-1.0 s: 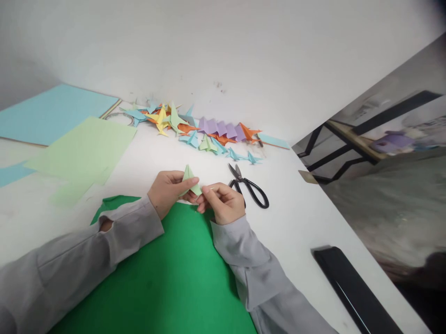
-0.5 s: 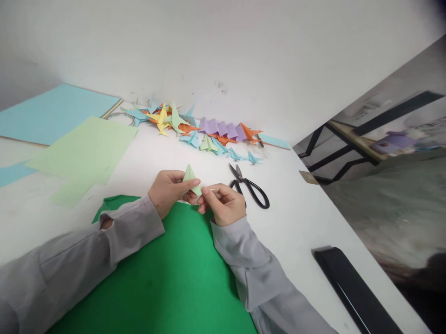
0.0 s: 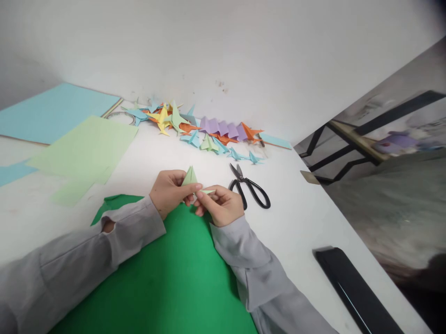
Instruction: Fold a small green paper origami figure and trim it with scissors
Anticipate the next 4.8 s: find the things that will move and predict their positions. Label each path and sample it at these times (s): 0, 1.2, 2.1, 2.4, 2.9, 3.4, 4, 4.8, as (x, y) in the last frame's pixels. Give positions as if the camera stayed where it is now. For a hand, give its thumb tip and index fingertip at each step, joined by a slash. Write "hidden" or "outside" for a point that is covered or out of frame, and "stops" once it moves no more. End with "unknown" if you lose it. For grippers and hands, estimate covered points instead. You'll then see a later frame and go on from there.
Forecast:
small light green origami figure: (192, 182) (194, 182) (195, 180) (196, 180) (195, 180) (194, 182) (194, 191) (196, 184)
left hand: (208, 187)/(195, 192) (210, 188)/(199, 193) (207, 187)/(198, 190) (207, 188)/(200, 188) (206, 186)/(196, 189) (208, 187)/(198, 192) (201, 174)/(202, 190) (208, 191)/(200, 199)
right hand: (195, 192)/(197, 195) (201, 185)/(202, 199) (196, 189)/(198, 203) (196, 191)/(197, 202) (198, 190)/(194, 198) (200, 187)/(199, 204) (206, 184)/(198, 201) (206, 185)/(200, 199)

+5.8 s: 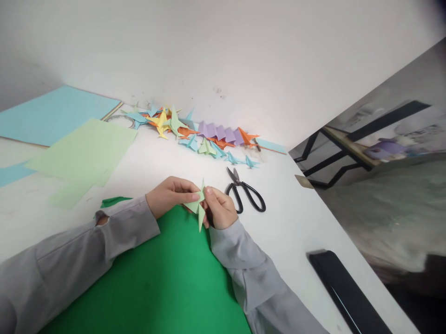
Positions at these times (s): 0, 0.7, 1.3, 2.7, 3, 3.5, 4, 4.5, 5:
small light green origami figure: (197, 203) (197, 211) (195, 212) (197, 206) (194, 206) (192, 198) (202, 184) (205, 187) (206, 188)
left hand: (204, 197)/(203, 203) (207, 204)/(203, 215) (208, 202)/(203, 215) (206, 204)/(198, 210) (207, 200)/(199, 205) (203, 194)/(198, 183) (204, 196)/(199, 179) (204, 194)/(197, 188) (204, 196)/(196, 189)
right hand: (207, 186)/(204, 206) (206, 186)/(203, 206) (202, 188)/(204, 207) (219, 182)/(203, 202) (203, 189)/(207, 199) (197, 193)/(201, 201) (207, 186)/(210, 192) (197, 191)/(200, 199) (200, 188)/(201, 200)

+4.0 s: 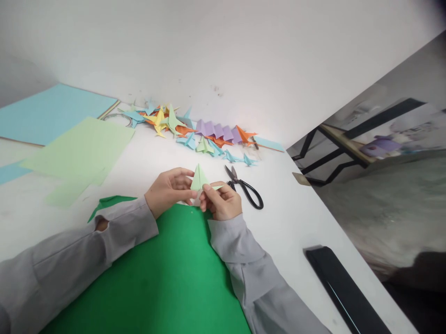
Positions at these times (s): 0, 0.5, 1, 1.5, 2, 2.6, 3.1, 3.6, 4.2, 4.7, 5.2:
small light green origami figure: (199, 182) (202, 186) (203, 186) (207, 184) (206, 186) (205, 188) (203, 190) (203, 191) (204, 192) (204, 191) (201, 186)
left hand: (201, 194)/(196, 177) (201, 192)/(194, 186) (201, 194)/(194, 187) (200, 189)/(195, 186) (202, 194)/(200, 190) (200, 187)/(199, 191) (200, 191)/(198, 188) (197, 198)/(204, 194) (199, 197)/(203, 193) (198, 198)/(203, 194) (198, 190)/(193, 188)
right hand: (204, 184)/(207, 190) (194, 189)/(198, 197) (197, 186)/(199, 198) (200, 185)/(200, 192) (203, 186)/(202, 198) (202, 187)/(203, 198) (203, 185)/(202, 199) (203, 185)/(205, 198) (203, 185)/(206, 197) (204, 185)/(206, 198) (200, 189)/(202, 199)

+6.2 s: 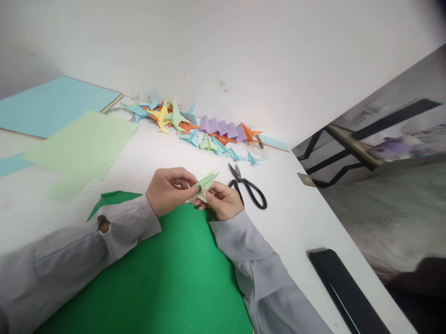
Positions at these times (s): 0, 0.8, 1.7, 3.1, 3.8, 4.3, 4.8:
left hand: (201, 190)/(198, 186) (199, 185)/(194, 192) (197, 192)/(203, 189) (203, 185)/(196, 180) (203, 187)/(197, 183) (201, 196)/(198, 183) (202, 203)/(201, 187)
right hand: (200, 192)/(198, 189) (197, 190)/(195, 196) (201, 185)/(201, 191) (198, 189)/(199, 196) stops

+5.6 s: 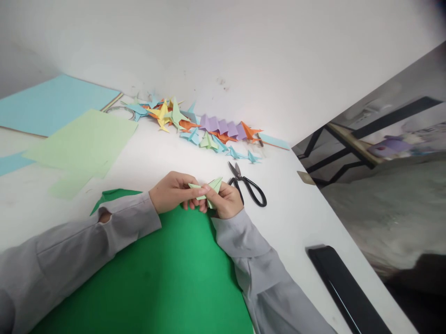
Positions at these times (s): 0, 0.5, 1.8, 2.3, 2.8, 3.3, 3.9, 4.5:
small light green origami figure: (210, 190) (209, 192) (206, 193) (205, 193) (214, 190) (211, 200) stops
left hand: (210, 191)/(203, 201) (208, 188)/(197, 199) (208, 195)/(195, 202) (208, 185)/(197, 198) (210, 197)/(203, 201) (206, 200)/(198, 201) (207, 209)/(204, 207) (210, 197)/(198, 207)
right hand: (203, 185)/(201, 195) (193, 196)/(197, 206) (188, 203)/(192, 210) (192, 200)/(194, 209) (204, 194)/(202, 206) (200, 188)/(201, 205) (202, 190)/(207, 209) (191, 205)/(197, 212)

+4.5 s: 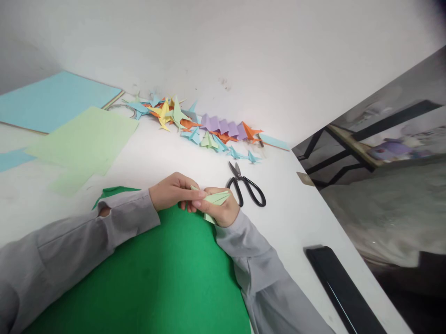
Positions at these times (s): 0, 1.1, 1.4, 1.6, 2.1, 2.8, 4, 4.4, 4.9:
small light green origami figure: (213, 200) (198, 184) (195, 183) (196, 183) (196, 190) (199, 193) (197, 187) stops
left hand: (210, 195)/(198, 206) (202, 185)/(191, 184) (197, 180)/(187, 181) (197, 190)/(187, 190) (197, 196)/(183, 202) (202, 198)/(181, 205) (199, 188)/(185, 194) stops
right hand: (191, 203)/(197, 210) (177, 189)/(181, 196) (176, 186)/(180, 196) (175, 193)/(182, 202) (183, 204)/(188, 208) (187, 209)/(191, 212) (180, 198)/(186, 207) stops

